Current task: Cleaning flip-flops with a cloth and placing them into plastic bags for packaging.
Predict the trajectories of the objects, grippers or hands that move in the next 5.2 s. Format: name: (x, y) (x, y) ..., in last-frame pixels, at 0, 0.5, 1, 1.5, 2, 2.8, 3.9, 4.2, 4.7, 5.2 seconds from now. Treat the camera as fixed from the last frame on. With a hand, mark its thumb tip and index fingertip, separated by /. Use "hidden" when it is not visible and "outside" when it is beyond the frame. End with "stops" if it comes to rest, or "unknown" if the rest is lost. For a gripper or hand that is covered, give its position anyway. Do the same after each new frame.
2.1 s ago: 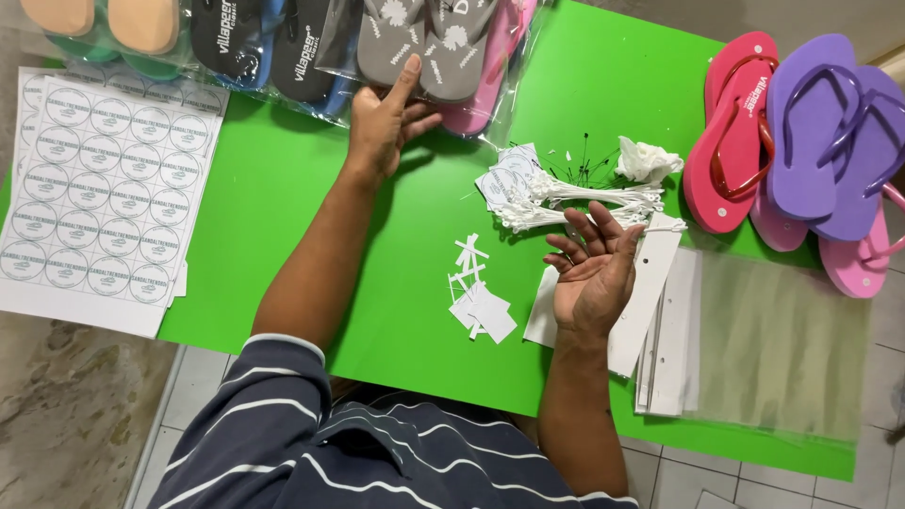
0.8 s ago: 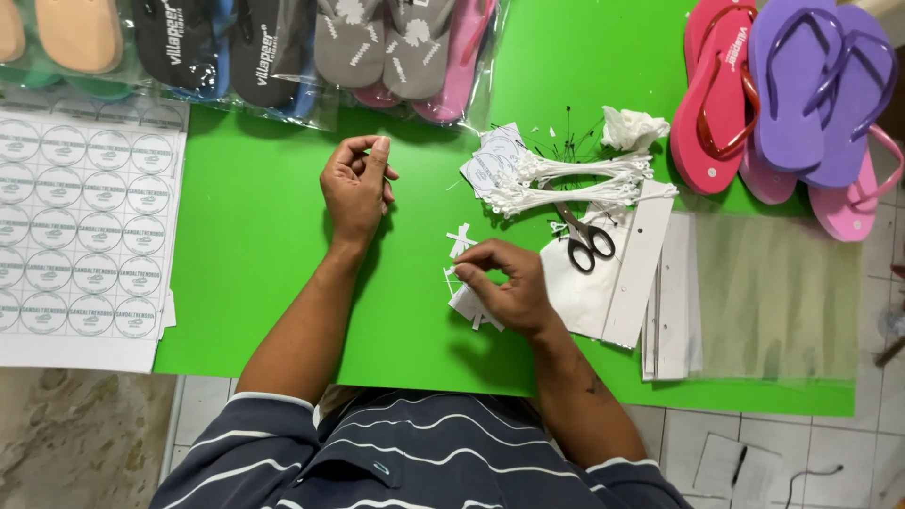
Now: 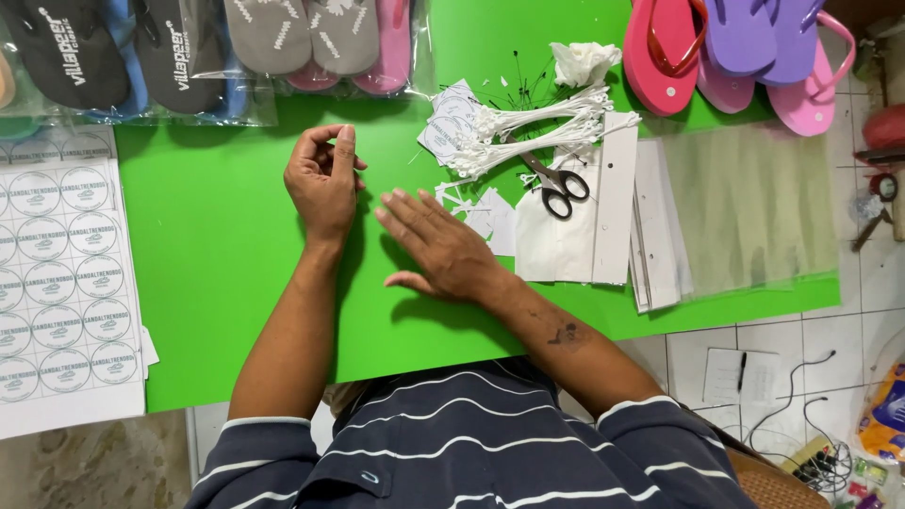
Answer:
purple flip-flop: (740, 31) (740, 31) (740, 31) (740, 31) (740, 31) (740, 31) (774, 0) outside (514, 105) (416, 236)
left hand: (347, 129)/(346, 132) (432, 191)/(383, 150) (478, 230)/(448, 171) (426, 164)/(424, 185) (403, 155)/(410, 187) (419, 161)/(420, 193) (428, 177)/(421, 206) (426, 177)/(418, 206) (379, 139)/(405, 129) (422, 179)/(435, 175)
right hand: (382, 289)/(374, 212) (440, 331)/(440, 280) (455, 317)/(447, 274) (446, 299)/(451, 290) (418, 240)/(436, 256) (416, 242)/(434, 255) (776, 46)/(733, 78) (751, 39)/(735, 60) (508, 247)/(503, 257) (519, 217)/(514, 208)

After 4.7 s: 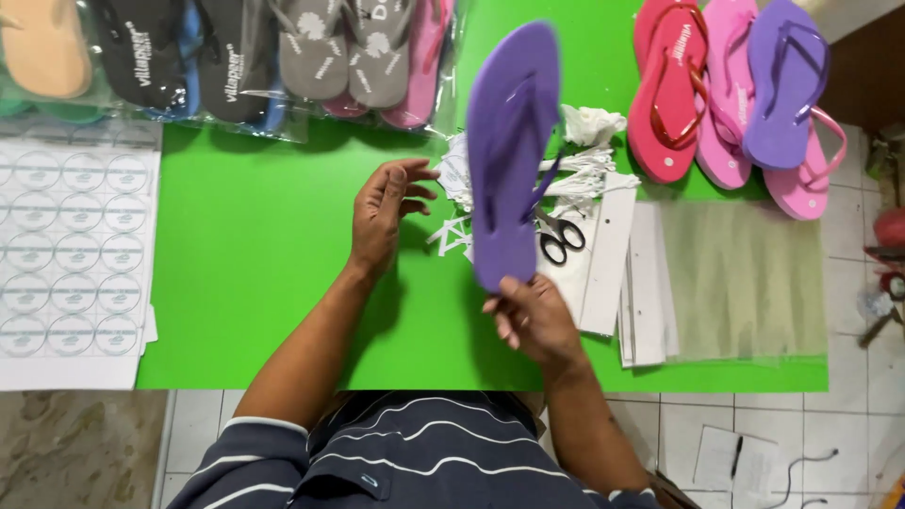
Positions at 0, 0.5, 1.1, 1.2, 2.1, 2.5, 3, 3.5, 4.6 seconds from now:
purple flip-flop: (511, 153) (445, 261) (458, 276) (459, 275) (462, 251) (448, 220) (449, 219) (448, 195) (457, 205)
crumpled white cloth: (591, 126) (591, 126) (591, 126) (591, 126) (640, 122) (510, 188) (541, 155) (547, 123) (451, 166)
left hand: (399, 167)/(424, 162) (432, 207)/(445, 206) (471, 245)/(468, 237) (471, 242)/(465, 237) (443, 209)/(488, 219) (453, 182)/(458, 187) (437, 195)/(464, 192) (441, 186)/(469, 184) (471, 219)/(472, 196)
right hand: (504, 282)/(498, 291) (516, 254)/(513, 247) (486, 251)/(483, 260) (514, 230)/(502, 233) (650, 107)/(646, 100) (462, 186)/(484, 178) (491, 180)/(525, 112) (525, 115)/(538, 108) (454, 173)/(449, 155)

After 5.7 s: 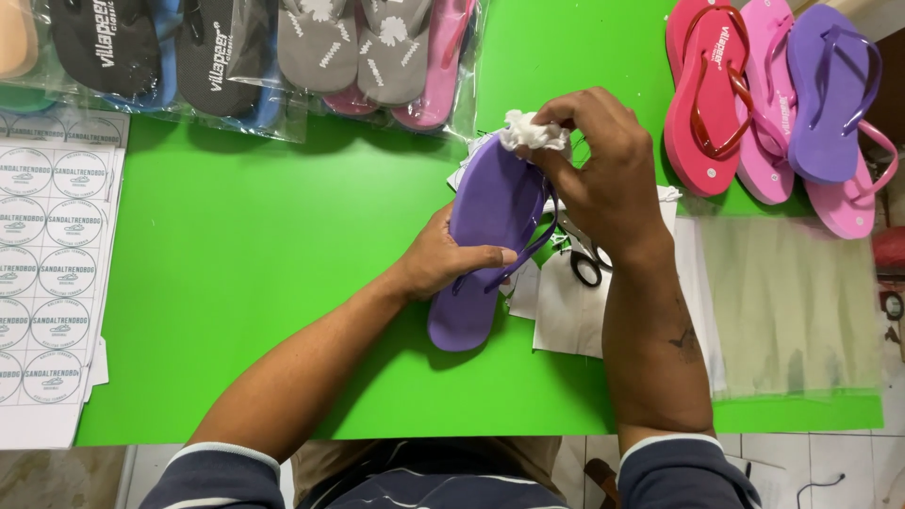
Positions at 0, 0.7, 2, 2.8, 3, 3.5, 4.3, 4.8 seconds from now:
purple flip-flop: (485, 238) (481, 218) (453, 187) (441, 182) (455, 199) (455, 198) (470, 208) (462, 204)
crumpled white cloth: (534, 134) (574, 113) (533, 146) (461, 174) (493, 138) (488, 148) (545, 120) (507, 129)
left hand: (513, 257)/(507, 219) (483, 234)/(492, 206) (458, 174)/(473, 165) (446, 212)/(440, 192) (474, 235)/(469, 204) (480, 237)/(473, 201) (472, 236)/(484, 202) (465, 230)/(465, 211)
right hand: (517, 144)/(541, 124) (560, 126)/(590, 112) (514, 154)/(538, 135) (449, 183)/(457, 162) (481, 145)/(495, 124) (477, 162)/(488, 140) (536, 118)/(573, 54) (489, 145)/(503, 107)

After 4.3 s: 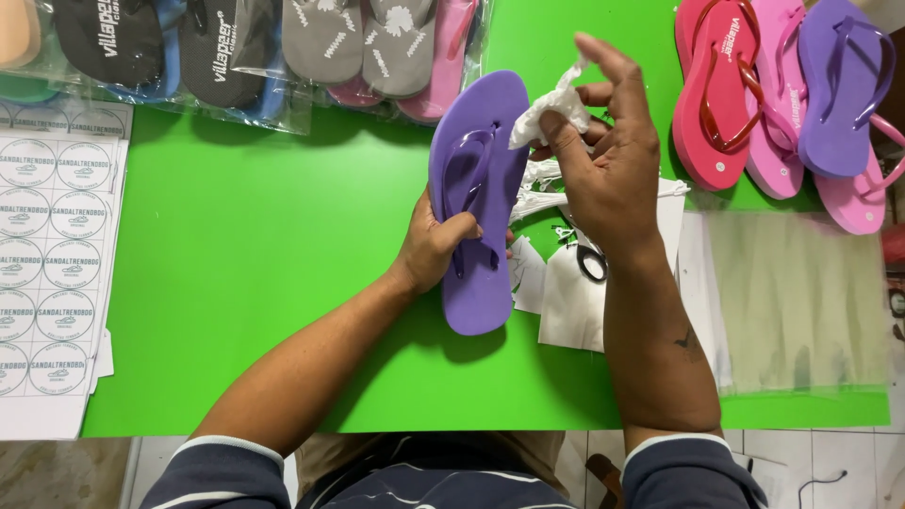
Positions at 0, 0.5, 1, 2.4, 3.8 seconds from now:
purple flip-flop: (475, 201) (467, 197) (469, 199) (473, 204) (403, 145)
crumpled white cloth: (553, 110) (513, 120) (512, 130) (535, 113) (454, 258)
left hand: (477, 229)/(489, 194) (469, 223)/(469, 204) (492, 242)/(493, 208) (474, 230)/(499, 209) (368, 134)/(423, 130)
right hand: (544, 108)/(582, 42) (494, 136)/(510, 97) (502, 142)/(508, 126) (526, 121)/(537, 107) (459, 273)/(456, 249)

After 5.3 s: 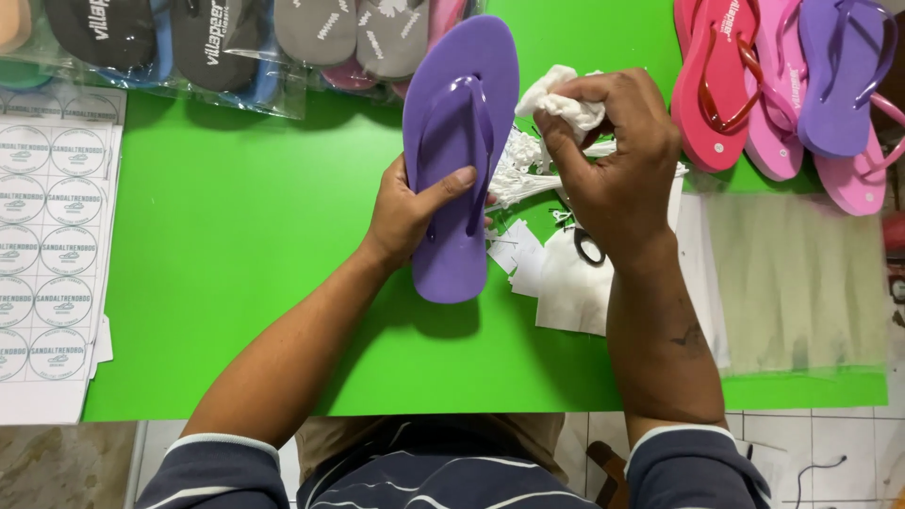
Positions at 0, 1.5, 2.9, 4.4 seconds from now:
purple flip-flop: (457, 158) (483, 218) (436, 152) (461, 160)
crumpled white cloth: (560, 103) (517, 146) (543, 152) (560, 165)
left hand: (471, 174)/(466, 156) (514, 228)/(504, 203) (401, 137)/(456, 126) (446, 147)/(460, 150)
right hand: (545, 111)/(564, 102) (509, 159)/(521, 144) (527, 158)/(537, 152) (500, 146)/(525, 145)

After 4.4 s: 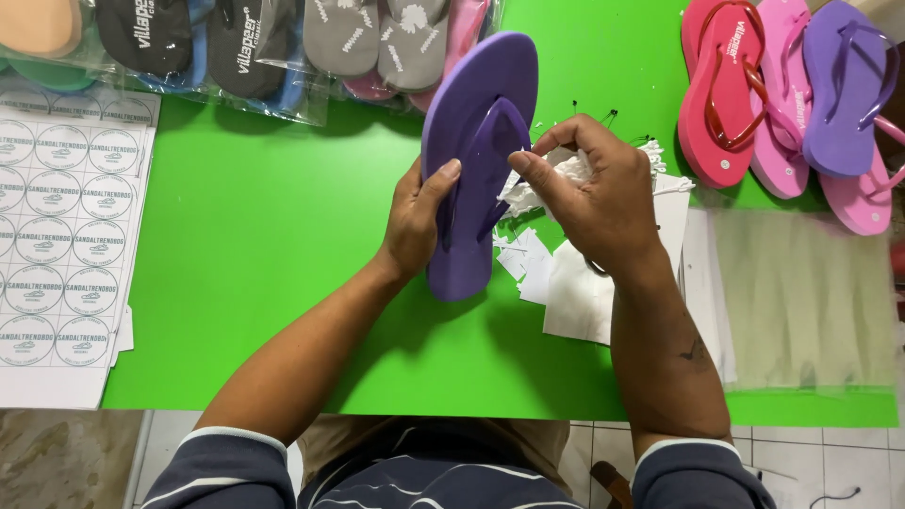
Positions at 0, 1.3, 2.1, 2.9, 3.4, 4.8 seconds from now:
purple flip-flop: (474, 167) (476, 225) (460, 246) stops
purple flip-flop: (844, 88) (844, 88) (844, 88) (855, 99) (846, 56) (497, 267)
crumpled white cloth: (568, 173) (509, 225) (524, 183) (822, 167) (783, 158) (594, 226)
left hand: (460, 153)/(473, 157) (475, 180)/(457, 176) (404, 127)/(418, 160) (415, 125)/(418, 159) (410, 123)/(416, 157) (511, 234)/(531, 196)
right hand: (512, 153)/(535, 153) (483, 193)/(494, 203) (491, 177)/(492, 153) (864, 146)/(846, 172) (820, 139)/(818, 105) (554, 196)/(554, 214)

